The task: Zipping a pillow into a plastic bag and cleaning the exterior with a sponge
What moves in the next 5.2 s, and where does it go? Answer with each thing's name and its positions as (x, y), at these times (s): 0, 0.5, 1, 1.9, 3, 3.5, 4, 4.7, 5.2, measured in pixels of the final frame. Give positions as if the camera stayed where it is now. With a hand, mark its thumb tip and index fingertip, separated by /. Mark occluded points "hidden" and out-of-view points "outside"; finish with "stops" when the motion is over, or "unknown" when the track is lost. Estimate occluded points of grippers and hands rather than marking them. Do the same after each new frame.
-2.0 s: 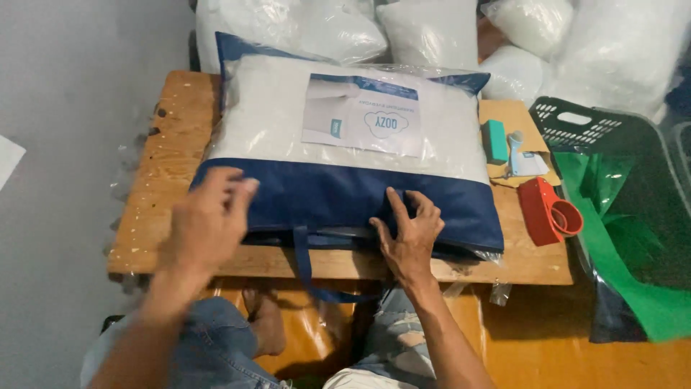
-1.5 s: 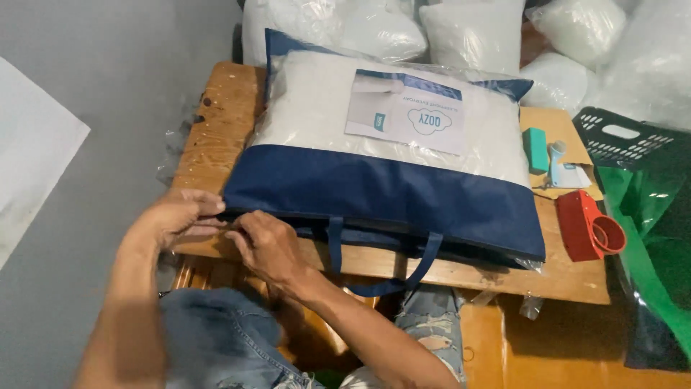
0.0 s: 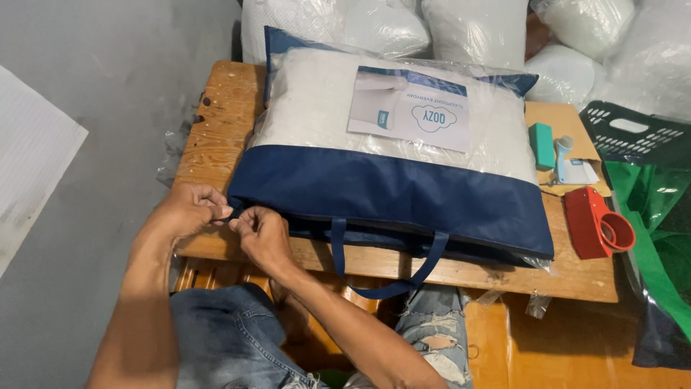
left hand: (225, 213)/(228, 207) (222, 210)/(226, 204) (221, 216)/(228, 207) (225, 213)/(226, 206) (224, 213)/(229, 205) (224, 212)/(231, 203) (224, 211)/(230, 202) (223, 211)/(221, 200) (217, 211)/(212, 206)
right hand: (235, 223)/(238, 226) (238, 219)/(239, 212) (233, 221)/(239, 225) (232, 218)/(236, 217) (226, 225)/(238, 213) (229, 218)/(233, 211) (230, 214)/(235, 219) (243, 218)/(245, 220) (237, 220)/(239, 222)

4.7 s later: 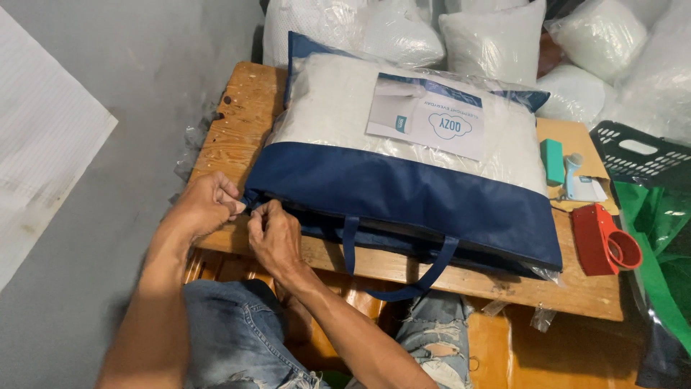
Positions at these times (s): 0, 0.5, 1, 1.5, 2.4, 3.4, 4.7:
left hand: (237, 209)/(236, 197) (232, 208)/(227, 203) (243, 206)/(233, 191) (234, 197)/(230, 187) (243, 189)/(214, 191) (317, 208)/(309, 216) (320, 211)/(314, 219)
right hand: (257, 216)/(259, 218) (252, 217)/(253, 219) (252, 214)/(251, 219) (275, 215)/(276, 218) (370, 236)/(366, 240) (332, 225)/(331, 233) (327, 220)/(331, 224)

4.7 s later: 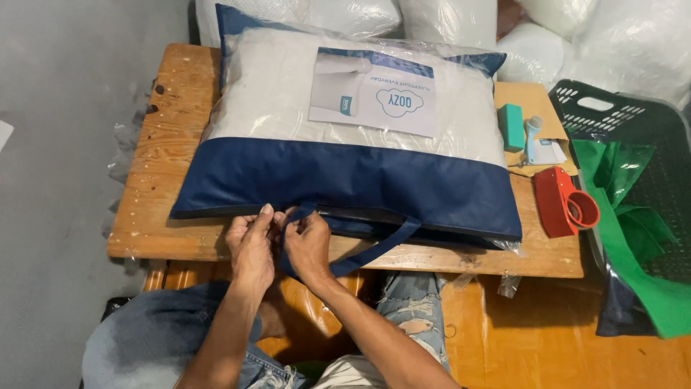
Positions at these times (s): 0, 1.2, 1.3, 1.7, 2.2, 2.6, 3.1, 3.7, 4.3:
navy and clear zip bag with white pillow: (354, 133) (349, 133) (345, 131) (347, 128) (345, 127) (345, 128) (341, 131) (351, 142) (341, 143)
left hand: (271, 205)/(266, 214) (261, 206)/(255, 215) (258, 206)/(251, 215) (256, 204)/(250, 215) (258, 203)/(250, 219) (388, 217)/(375, 227) (388, 207)/(381, 216) (396, 208)/(391, 222) (389, 220)/(381, 237)
right hand: (279, 214)/(285, 217) (331, 225)/(328, 235) (346, 227)/(344, 237) (398, 227)/(398, 240) (416, 232)/(426, 237) (413, 238)/(408, 227) (406, 220)/(412, 220) (420, 225)/(423, 224) (490, 233)/(500, 217)

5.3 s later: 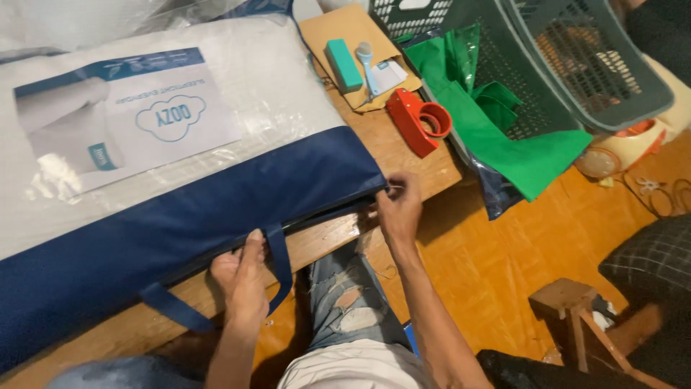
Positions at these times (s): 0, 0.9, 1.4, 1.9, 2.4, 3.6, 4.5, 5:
left hand: (257, 232)/(265, 236) (262, 235)/(252, 251) (267, 223)/(241, 239) (258, 228)/(255, 245) (255, 231)/(247, 249) (41, 208)/outside (117, 157)/(42, 102) (130, 193)/(27, 127)
right hand: (375, 180)/(389, 180) (262, 241)/(281, 244) (279, 234)/(279, 233) (328, 218)/(332, 216) (394, 191)/(400, 187) (302, 151)/(328, 103) (230, 106)/(247, 56) (285, 142)/(307, 98)

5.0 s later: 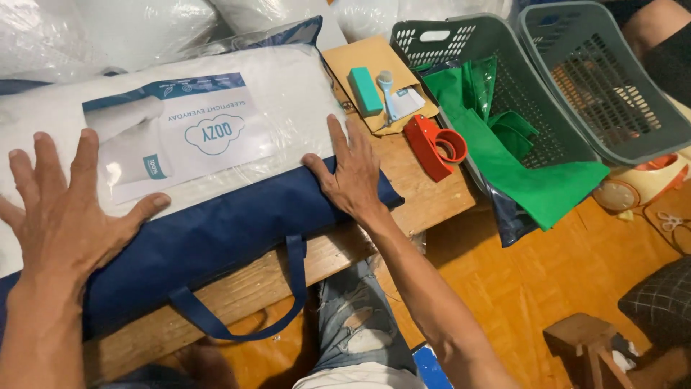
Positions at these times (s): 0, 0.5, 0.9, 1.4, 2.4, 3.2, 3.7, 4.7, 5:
navy and clear zip bag with white pillow: (178, 186) (181, 181) (179, 172) (194, 179) (193, 182) (187, 176) (193, 176) (176, 182) (176, 182)
teal sponge block: (365, 91) (363, 87) (355, 81) (394, 174) (381, 220) (334, 227) (294, 248) (199, 269) (230, 181)
left hand: (166, 195)/(83, 132) (171, 198)/(79, 135) (260, 176)/(223, 104) (270, 205)/(245, 132) (267, 202)/(245, 128) (246, 172)/(245, 124) (238, 154)/(238, 123) (117, 129)/(210, 105) (117, 137)/(115, 106)
right hand: (308, 156)/(330, 117) (357, 95)/(370, 90) (366, 102)/(365, 55) (403, 187)/(387, 168) (406, 217)/(374, 208) (355, 232)/(331, 211) (313, 252)/(289, 233) (216, 280)/(199, 255) (241, 211)/(240, 172)

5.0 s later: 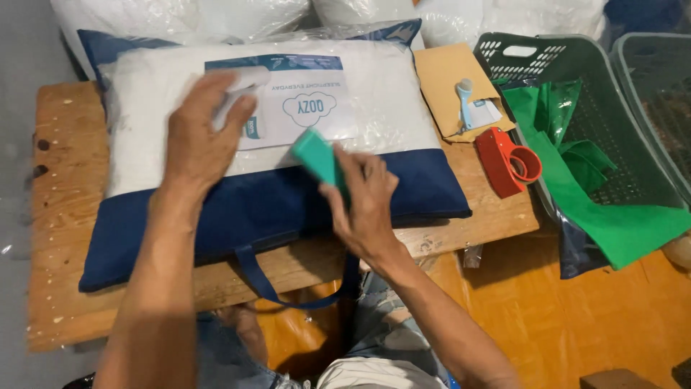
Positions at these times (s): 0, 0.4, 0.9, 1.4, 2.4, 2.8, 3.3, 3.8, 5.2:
navy and clear zip bag with white pillow: (272, 151) (274, 151) (269, 155) (263, 154) (275, 155) (274, 154) (273, 152) (261, 155) (303, 142)
teal sponge block: (320, 159) (240, 263) (197, 277) (149, 265) (58, 236) (60, 268) (121, 308) (146, 247) (80, 210)
left hand: (238, 102)/(236, 75) (228, 125)/(183, 94) (119, 96)/(178, 103) (258, 156)/(182, 109) (278, 165)/(210, 121) (277, 159)/(208, 118) (276, 152)/(205, 111) (256, 150)/(188, 110) (129, 187)/(130, 182)
right hand: (320, 189)/(330, 152) (262, 273)/(248, 248) (215, 293)/(202, 270) (181, 279)/(179, 251) (70, 262)/(65, 229) (82, 292)/(66, 259) (134, 314)/(116, 302) (171, 271)/(166, 230) (97, 234)/(80, 206)

